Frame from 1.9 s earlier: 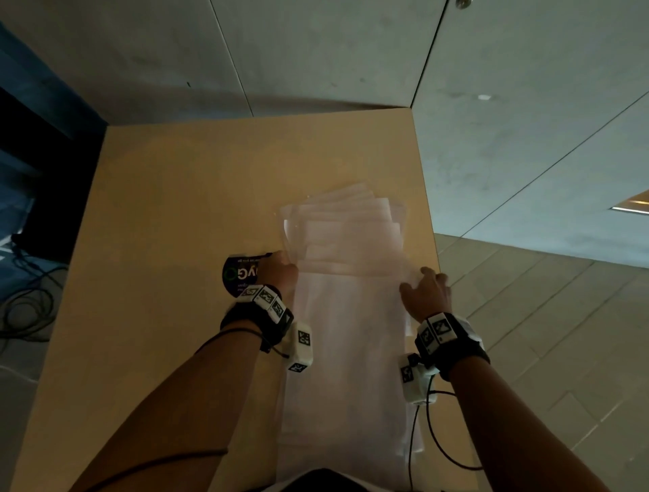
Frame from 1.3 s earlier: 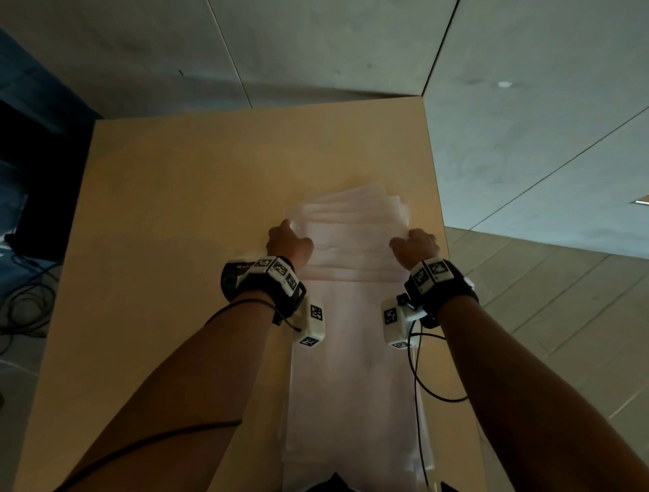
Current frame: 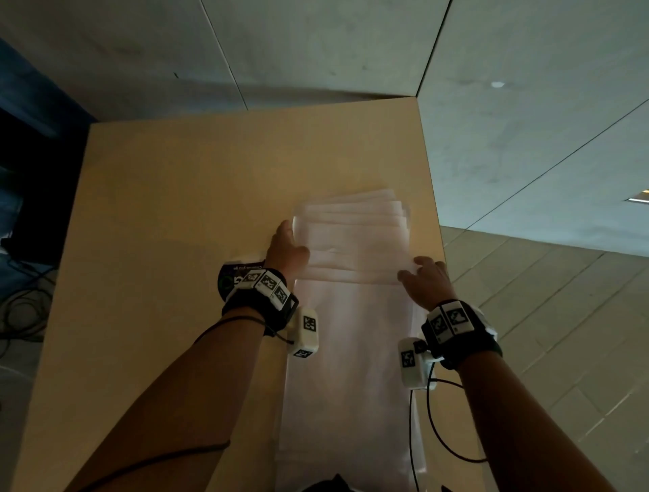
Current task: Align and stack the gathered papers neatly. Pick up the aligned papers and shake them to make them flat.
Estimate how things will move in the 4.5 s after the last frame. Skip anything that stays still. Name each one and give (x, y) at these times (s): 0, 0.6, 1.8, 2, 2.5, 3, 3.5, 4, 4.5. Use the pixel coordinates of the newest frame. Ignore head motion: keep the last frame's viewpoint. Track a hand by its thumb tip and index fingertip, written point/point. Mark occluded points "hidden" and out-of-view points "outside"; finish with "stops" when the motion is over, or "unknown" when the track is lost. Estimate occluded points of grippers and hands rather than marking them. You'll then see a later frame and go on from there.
stack of white paper sheets: (351, 333) (350, 333) (356, 339) (357, 338) (351, 332) (344, 327) (340, 326) (320, 237) (273, 114)
left hand: (301, 252)/(289, 223) (305, 267)/(303, 228) (315, 319)/(292, 299) (312, 322)/(292, 300) (313, 329)/(294, 302) (312, 329)/(293, 304) (307, 330)/(278, 293) (259, 302)/(254, 299) (184, 286)/(174, 260)
right hand: (400, 273)/(415, 260) (400, 291)/(414, 275) (384, 325)/(418, 308) (383, 325)/(412, 310) (379, 322)/(397, 314) (361, 318)/(375, 313) (363, 343)/(365, 315) (385, 318)/(371, 275) (359, 278)/(374, 227)

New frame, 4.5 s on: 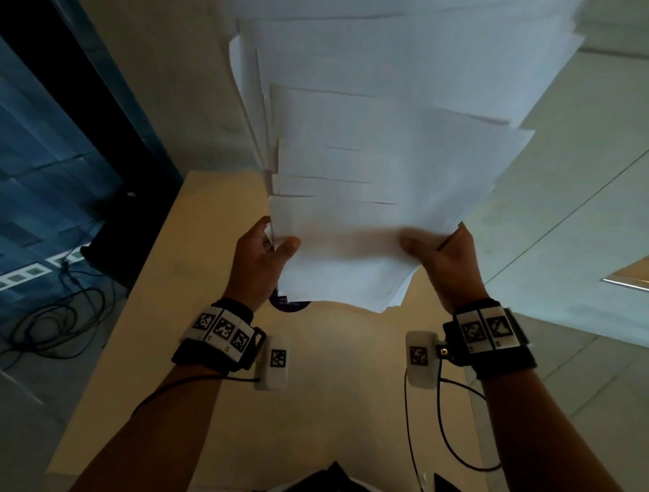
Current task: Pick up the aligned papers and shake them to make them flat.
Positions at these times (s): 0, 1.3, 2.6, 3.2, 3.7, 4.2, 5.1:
stack of white paper sheets: (370, 152) (351, 212) (348, 233) (346, 246) (360, 176) (347, 244) (355, 200)
left hand: (296, 241)/(292, 226) (297, 264)/(283, 262) (298, 271)/(287, 271) (303, 276)/(293, 273) (296, 233)/(288, 227) (297, 259)/(290, 252) (288, 226)/(282, 215)
right hand: (401, 241)/(411, 215) (379, 265)/(383, 268) (386, 278)/(387, 271) (386, 286)/(392, 271) (406, 244)/(410, 231) (389, 269)/(392, 262) (404, 240)/(405, 237)

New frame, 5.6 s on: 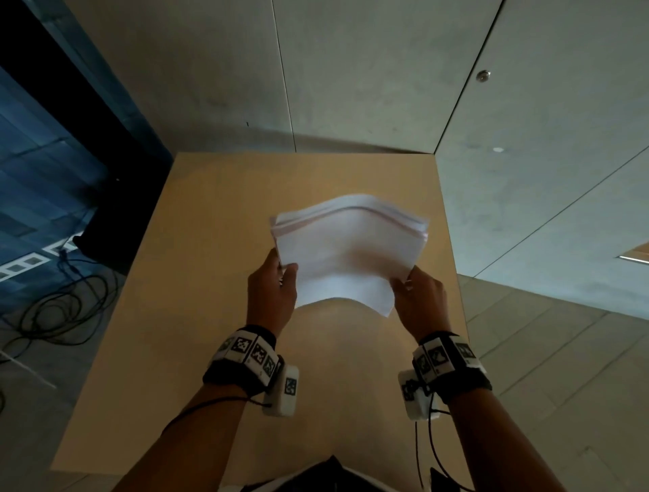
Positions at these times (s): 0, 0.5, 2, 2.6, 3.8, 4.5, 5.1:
stack of white paper sheets: (348, 252) (342, 261) (342, 259) (356, 280) (296, 286) (299, 286) (305, 260)
left hand: (294, 265)/(290, 256) (296, 267)/(289, 252) (296, 267)/(290, 257) (337, 255)/(361, 239) (231, 282)/(227, 271) (224, 268)/(225, 264) (238, 270)/(233, 261)
right hand: (396, 277)/(394, 277) (390, 284)/(394, 270) (392, 280)/(391, 272) (415, 278)/(444, 222) (364, 283)/(364, 275) (359, 298)/(361, 285) (362, 271)/(364, 262)

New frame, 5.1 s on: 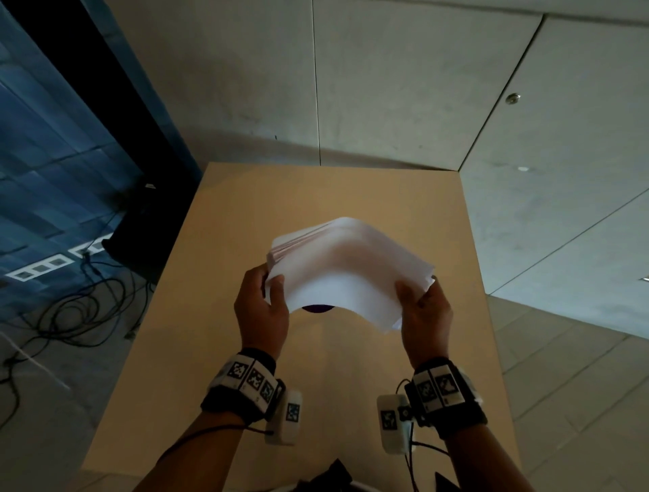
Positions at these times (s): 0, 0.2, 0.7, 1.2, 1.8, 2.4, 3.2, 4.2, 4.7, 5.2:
stack of white paper sheets: (347, 269) (350, 272) (344, 256) (349, 280) (350, 287) (355, 302) (364, 313) (351, 288) (353, 290) (356, 251)
left hand: (281, 276)/(275, 268) (275, 285)/(266, 270) (267, 278)/(262, 275) (275, 284)/(274, 275) (279, 289)/(278, 287) (283, 291)/(283, 282) (325, 265)/(333, 255) (300, 287)/(294, 270) (306, 294)/(291, 275) (289, 263)/(287, 255)
right hand: (402, 282)/(405, 273) (412, 293)/(420, 281) (407, 286)/(407, 278) (407, 299)/(409, 293) (405, 314)/(403, 311) (412, 315)/(411, 308) (409, 286)/(402, 278) (394, 302)/(393, 288) (393, 304)/(404, 284) (406, 277)/(404, 273)

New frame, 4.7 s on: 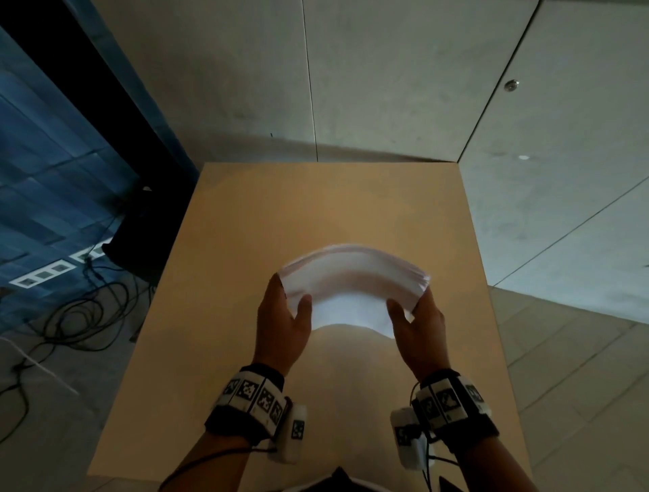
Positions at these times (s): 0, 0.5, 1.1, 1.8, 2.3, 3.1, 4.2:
stack of white paper sheets: (352, 288) (353, 249) (345, 267) (338, 324) (347, 270) (344, 280) (332, 294)
left hand: (304, 293)/(288, 275) (285, 263)/(283, 254) (282, 283)/(276, 281) (288, 307)/(285, 310) (287, 282)/(283, 267) (288, 288)/(288, 282) (286, 287)/(285, 278)
right hand: (393, 301)/(403, 280) (405, 273)/(403, 269) (399, 294)/(396, 288) (383, 323)/(380, 314) (395, 291)/(395, 287) (391, 298)/(389, 299) (370, 302)/(370, 296)

